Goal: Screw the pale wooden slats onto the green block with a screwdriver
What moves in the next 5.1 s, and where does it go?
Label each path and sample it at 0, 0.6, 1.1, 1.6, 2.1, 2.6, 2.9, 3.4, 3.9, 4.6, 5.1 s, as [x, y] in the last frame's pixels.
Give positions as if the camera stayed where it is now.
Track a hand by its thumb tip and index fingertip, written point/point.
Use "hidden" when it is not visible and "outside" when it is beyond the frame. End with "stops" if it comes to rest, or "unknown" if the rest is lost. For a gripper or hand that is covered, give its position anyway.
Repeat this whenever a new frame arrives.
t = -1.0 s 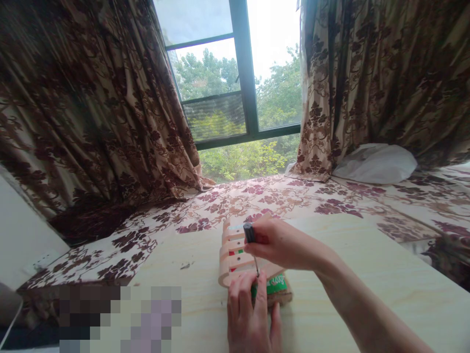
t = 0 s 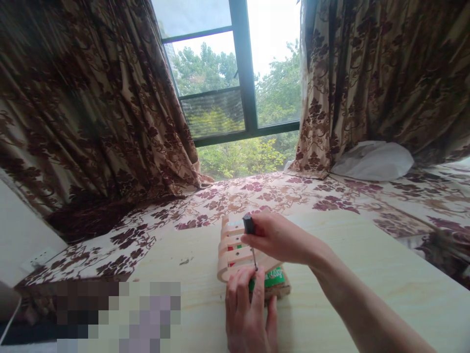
right hand: [246, 239]/[258, 240] [244, 236]/[255, 239] [244, 237]/[254, 240] [245, 239]/[255, 238] [245, 245]/[251, 247] [245, 247]/[252, 247] [246, 238]/[258, 241] [247, 238]/[258, 241] stops

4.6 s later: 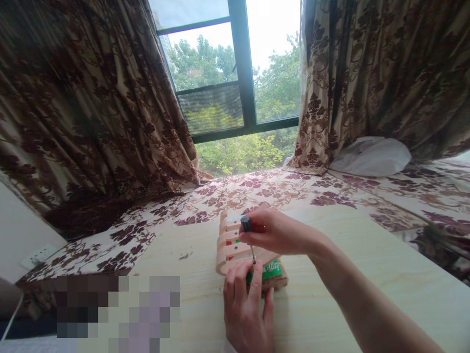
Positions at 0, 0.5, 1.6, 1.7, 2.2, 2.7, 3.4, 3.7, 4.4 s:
left hand: [261, 286]/[261, 264] [261, 285]/[260, 263] [261, 286]/[260, 266] [261, 287]/[260, 266] [261, 286]/[261, 265] [262, 285]/[261, 264] [262, 287]/[262, 264] [261, 285]/[260, 263] [256, 299]/[256, 280]
right hand: [244, 238]/[256, 242] [244, 235]/[256, 239] [242, 229]/[257, 233] [242, 231]/[256, 235] [244, 238]/[251, 241] [243, 234]/[253, 237] [246, 223]/[259, 226] [245, 226]/[257, 229] [240, 229]/[257, 234]

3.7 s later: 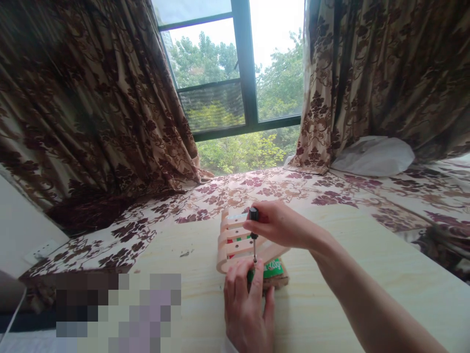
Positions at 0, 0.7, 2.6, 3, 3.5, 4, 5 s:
black-handled screwdriver: [254, 230] [251, 230] [254, 248] [253, 251] [248, 257] [251, 264] [248, 260]
green block with pale wooden slats: [251, 254] [252, 255] [258, 275] stops
left hand: [262, 284]/[262, 262] [257, 297]/[257, 278] [249, 330]/[260, 310] [269, 324]/[268, 291] [272, 330]/[269, 296] [272, 332]/[268, 299] [267, 312]/[271, 296]
right hand: [247, 225]/[259, 227] [242, 227]/[259, 232] [247, 246]/[264, 247] [248, 251]/[257, 257] [245, 264]/[260, 268] [250, 275]/[256, 279] [249, 270]/[253, 277]

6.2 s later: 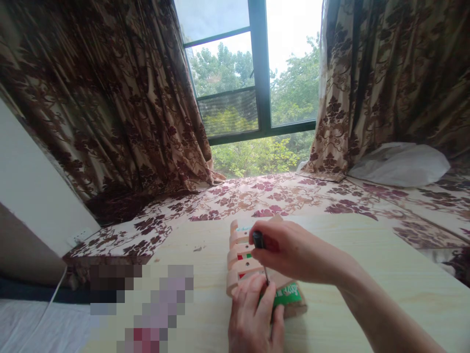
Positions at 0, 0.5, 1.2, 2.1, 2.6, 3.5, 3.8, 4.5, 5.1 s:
black-handled screwdriver: [261, 251] [262, 256] [267, 249] [266, 252] [260, 252] [263, 252] [263, 255] [263, 252] [275, 262]
left hand: [271, 304]/[274, 286] [271, 303]/[275, 285] [270, 303]/[276, 285] [267, 307]/[274, 284] [264, 313]/[274, 285] [267, 312]/[275, 285] [266, 312]/[274, 285] [263, 315]/[273, 284] [262, 311]/[273, 286]
right hand: [259, 253]/[266, 253] [258, 257]/[267, 260] [259, 246]/[270, 247] [264, 247]/[268, 249] [258, 251]/[258, 250] [262, 251]/[267, 252] [261, 250]/[267, 254] [261, 255]/[262, 255] [286, 262]/[287, 268]

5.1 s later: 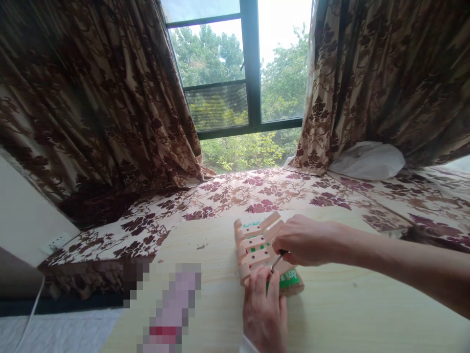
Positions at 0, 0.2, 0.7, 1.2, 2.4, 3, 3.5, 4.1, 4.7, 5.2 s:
black-handled screwdriver: [283, 254] [287, 254] [289, 261] [290, 261] [282, 258] [276, 257] [273, 261] stops
right hand: [292, 253]/[292, 258] [293, 254]/[295, 262] [292, 264]/[297, 269] [294, 264]/[296, 271] [289, 259]/[291, 261] [278, 258]/[280, 261] [274, 257]/[275, 259] [272, 258]/[275, 258] [278, 257]/[278, 259] [278, 258]/[278, 263]

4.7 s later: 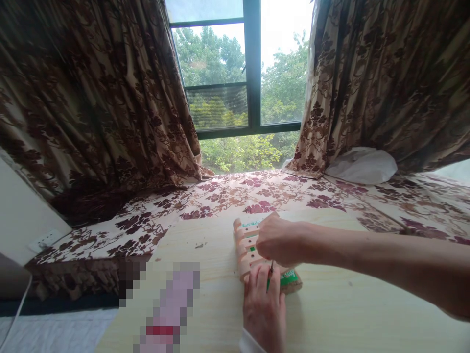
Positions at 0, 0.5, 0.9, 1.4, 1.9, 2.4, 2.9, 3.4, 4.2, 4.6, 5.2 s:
black-handled screwdriver: [273, 259] [274, 259] [275, 256] [274, 256] [275, 256] [276, 252] [276, 250] [266, 233] [267, 228] [266, 228] [267, 223]
green block with pale wooden slats: [266, 259] [266, 259] [266, 259] [265, 258] [266, 258] [267, 258] [267, 259] [261, 242] stops
left hand: [270, 293]/[279, 269] [272, 292]/[280, 270] [271, 292]/[279, 269] [271, 292]/[278, 268] [273, 291]/[280, 269] [273, 292]/[281, 267] [274, 291]/[281, 268] [267, 269]/[274, 248] [266, 269]/[273, 256] [265, 269]/[274, 259] [272, 276]/[281, 260]
right hand: [278, 255]/[278, 257] [278, 256]/[278, 261] [277, 257]/[275, 256] [276, 253]/[276, 253] [276, 257]/[276, 258] [281, 254]/[272, 250] [281, 257]/[271, 253] [258, 230]/[255, 225] [261, 221]/[261, 221] [260, 225]/[269, 226] [260, 216]/[268, 218]

